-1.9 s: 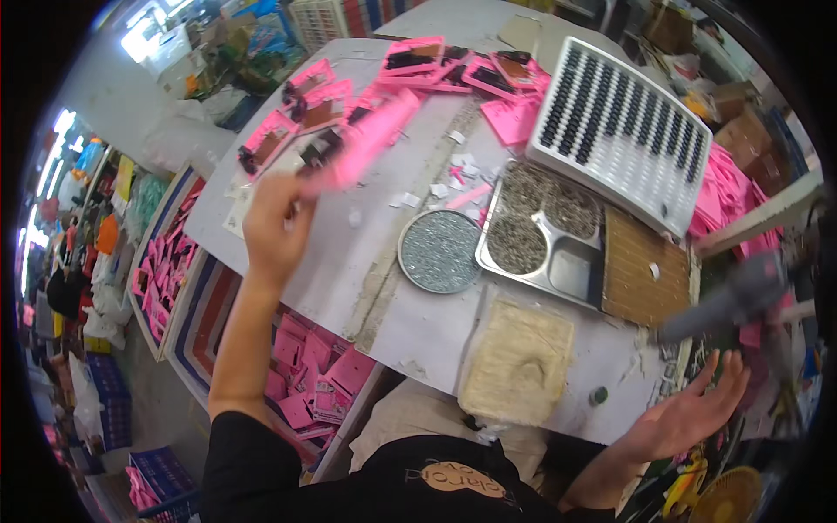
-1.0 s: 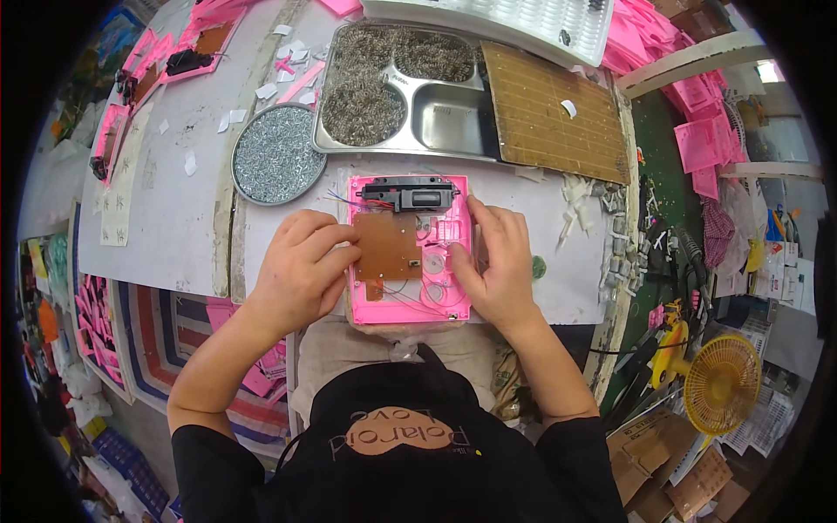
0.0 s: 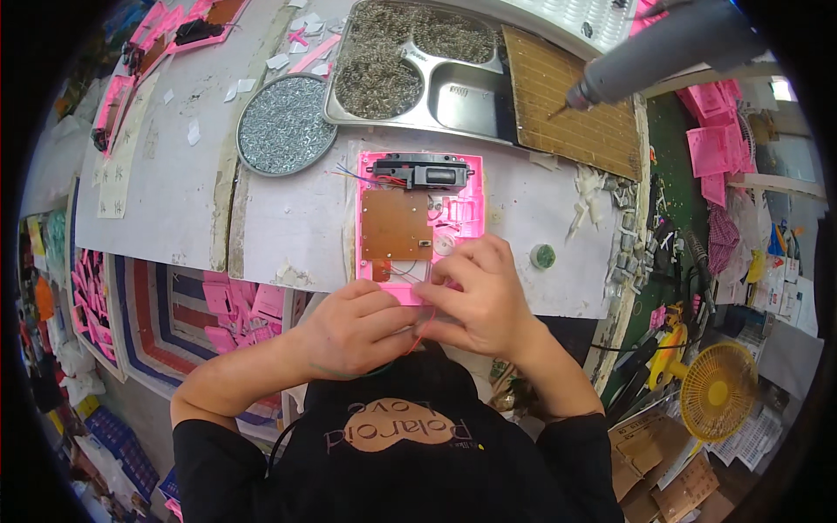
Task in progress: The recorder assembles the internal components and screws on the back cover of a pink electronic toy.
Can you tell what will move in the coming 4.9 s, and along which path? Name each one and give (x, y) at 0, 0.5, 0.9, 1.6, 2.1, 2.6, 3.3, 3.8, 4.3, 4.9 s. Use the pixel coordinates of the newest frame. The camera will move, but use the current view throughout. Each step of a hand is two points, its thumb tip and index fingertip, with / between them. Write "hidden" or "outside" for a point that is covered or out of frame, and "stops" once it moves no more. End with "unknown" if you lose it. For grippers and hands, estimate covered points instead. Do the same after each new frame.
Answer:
white plastic lever piece: hidden hidden hidden hidden hidden hidden (598, 220) (522, 276) (474, 313) (554, 309)
left hand: (401, 341)/(421, 328) (372, 352)/(364, 348) (365, 315)/(362, 302) (363, 318)/(365, 308) (365, 315)/(369, 308) (368, 314)/(369, 303) (451, 89)/(445, 82) (429, 265)/(436, 257) (425, 301)/(429, 292) (447, 253)/(447, 242)
right hand: (424, 321)/(426, 284) (372, 317)/(374, 302) (443, 271)/(442, 250) outside (462, 275)/(462, 259) (446, 291)/(446, 274) (586, 231)/(595, 207) (495, 287)/(520, 267) (455, 330)/(466, 303) (564, 315)/(528, 289)

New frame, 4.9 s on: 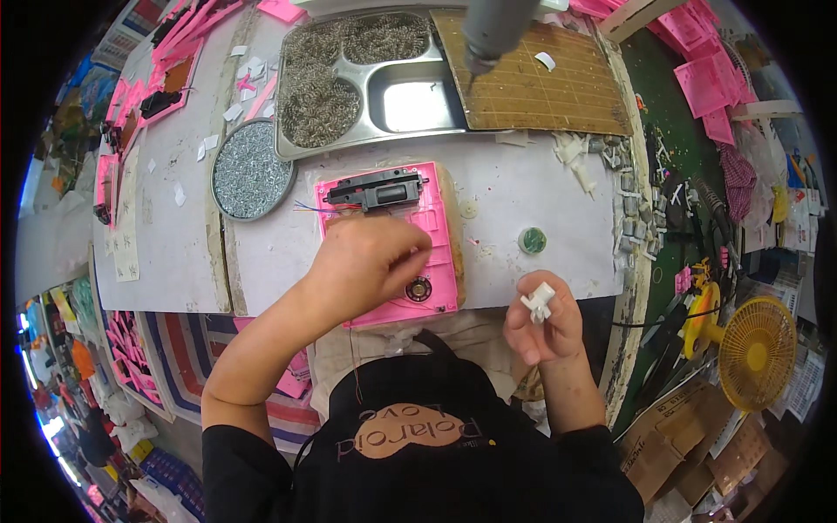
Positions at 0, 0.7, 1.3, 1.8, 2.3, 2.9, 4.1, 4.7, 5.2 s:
white plastic lever piece: (538, 302) (453, 260) (417, 258) (425, 259) stops
small gray motor: hidden hidden hidden hidden hidden hidden hidden (569, 206) (549, 274)
left hand: (424, 260)/(422, 248) (391, 238)/(390, 239) (399, 248)/(398, 234) (393, 282)/(411, 263) (382, 275)/(396, 265) (376, 267)/(391, 258) (393, 280)/(412, 278) (526, 237)/(524, 211) (549, 271)/(540, 257)
right hand: (558, 304)/(514, 282) (468, 278)/(461, 248) (438, 270)/(431, 252) (619, 156)/(621, 148) (630, 203)/(637, 200) (620, 192)/(633, 192) (643, 179)/(651, 181) (561, 216)/(576, 196) (550, 282)/(555, 271)

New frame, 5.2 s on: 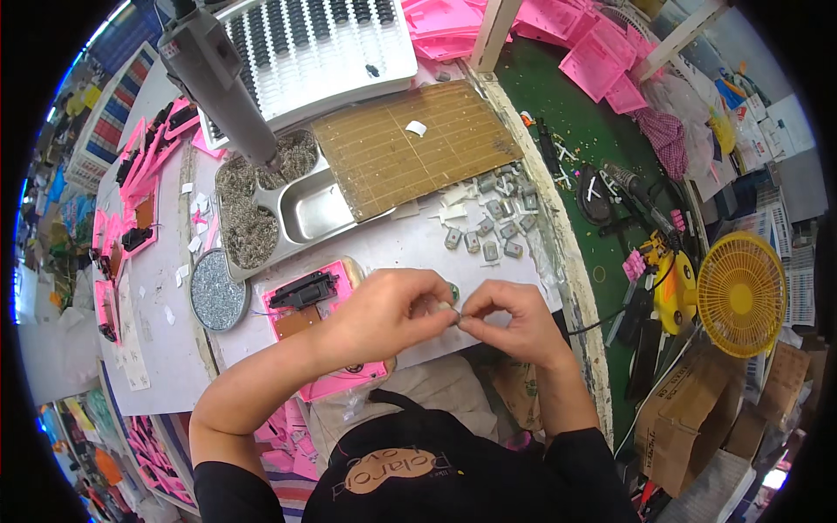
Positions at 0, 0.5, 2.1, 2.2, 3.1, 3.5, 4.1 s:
small gray motor: (456, 318) (487, 332) (374, 355) (372, 355) (362, 373) (379, 366) (361, 312)
left hand: (449, 317)/(442, 307) (380, 145)/(390, 138) (361, 379)/(353, 356) (360, 380)/(352, 356) (360, 381)/(347, 373) (353, 372)/(334, 352) (342, 376)/(343, 354)
right hand: (462, 324)/(465, 314) (486, 354)/(471, 313) (376, 371)/(359, 338) (374, 372)/(357, 339) (380, 382)/(358, 374) (395, 378)/(374, 369) (371, 322)/(360, 304)

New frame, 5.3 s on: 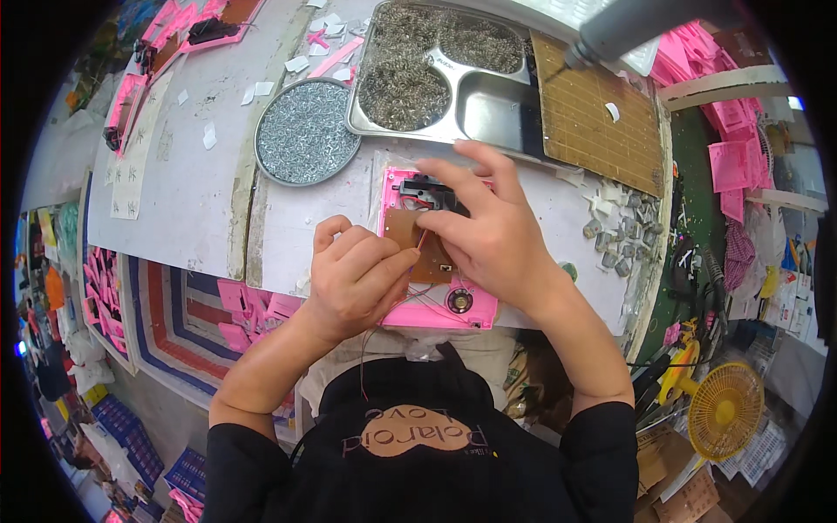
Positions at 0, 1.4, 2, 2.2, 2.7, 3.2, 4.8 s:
black-handled soldering iron: (723, 281) (723, 281) (723, 281) (723, 281) (717, 284) (628, 328) (593, 296)
left hand: (402, 274)/(412, 253) (422, 231)/(424, 221) (473, 241)/(473, 229) (468, 246)/(468, 235) (460, 243)/(464, 236) stops
right hand: (444, 233)/(440, 222) (473, 235)/(478, 225) (488, 244)/(500, 236) (509, 256)/(517, 244) (726, 302)/(723, 293) (615, 339)/(624, 323) (542, 321)/(561, 301)

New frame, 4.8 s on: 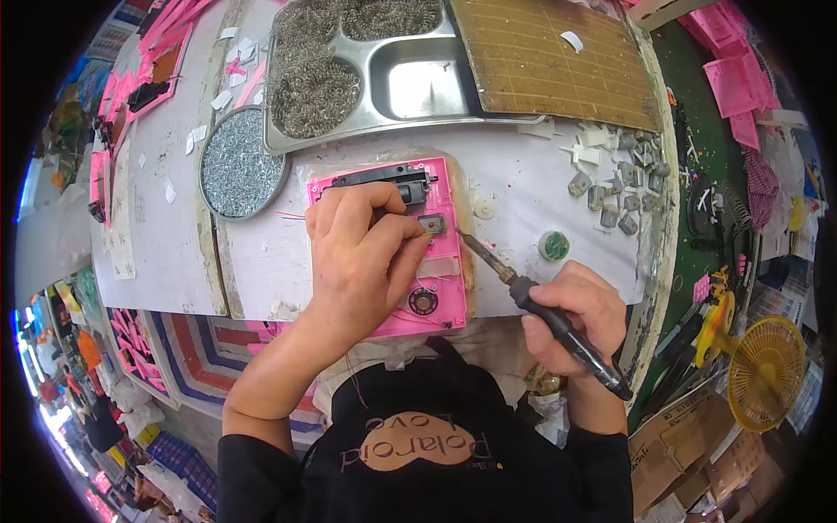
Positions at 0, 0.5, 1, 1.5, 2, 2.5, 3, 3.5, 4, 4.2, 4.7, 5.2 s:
black-handled soldering iron: (539, 303) (577, 303) (574, 295) (556, 270) (554, 270) (555, 273) (571, 282) (573, 292) (321, 217) (287, 194) (275, 255) (372, 281)
left hand: (416, 244)/(413, 232) (412, 241)/(412, 230) (422, 239)/(418, 230) (419, 234)/(420, 222) (420, 235)/(425, 221) (424, 235)/(424, 226) (428, 233)/(422, 228) (321, 246)/(318, 208) (381, 226)/(379, 218) (376, 226)/(377, 219) (373, 223)/(367, 223) (380, 230)/(368, 225)
right hand: (523, 313)/(538, 289) (545, 313)/(564, 287) (532, 307)/(550, 281) (518, 295)/(529, 272) (517, 295)/(526, 271) (518, 294)/(531, 272) (524, 295)/(540, 272) (553, 288)/(573, 257) (434, 236)/(430, 167) (397, 214)/(378, 145) (412, 239)/(391, 191) (492, 260)/(510, 223)

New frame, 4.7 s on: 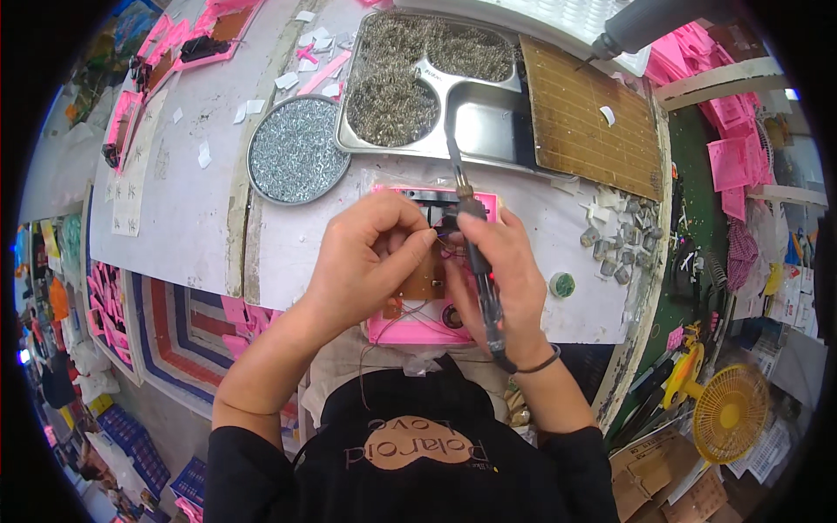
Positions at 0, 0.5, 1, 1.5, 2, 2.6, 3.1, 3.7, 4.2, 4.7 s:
black-handled soldering iron: (473, 242) (555, 278) (531, 308) (513, 305) (509, 305) (517, 300) (512, 294) (514, 291) (530, 303) (567, 311)
left hand: (427, 238)/(420, 236) (428, 245)/(419, 239) (424, 245)/(414, 239) (423, 243)/(415, 237) (425, 242)/(415, 237) (425, 242)/(415, 236) (425, 242)/(415, 236) (428, 238)/(417, 237) (425, 239)/(418, 235) (438, 269)/(438, 253)
right hand: (456, 258)/(464, 214) (527, 287)/(551, 259) (513, 313)/(528, 293) (496, 309)/(505, 292) (492, 315)/(488, 301) (508, 304)/(506, 289) (502, 296)/(499, 280) (503, 295)/(504, 277) (516, 306)/(523, 288) (554, 319)/(569, 300)

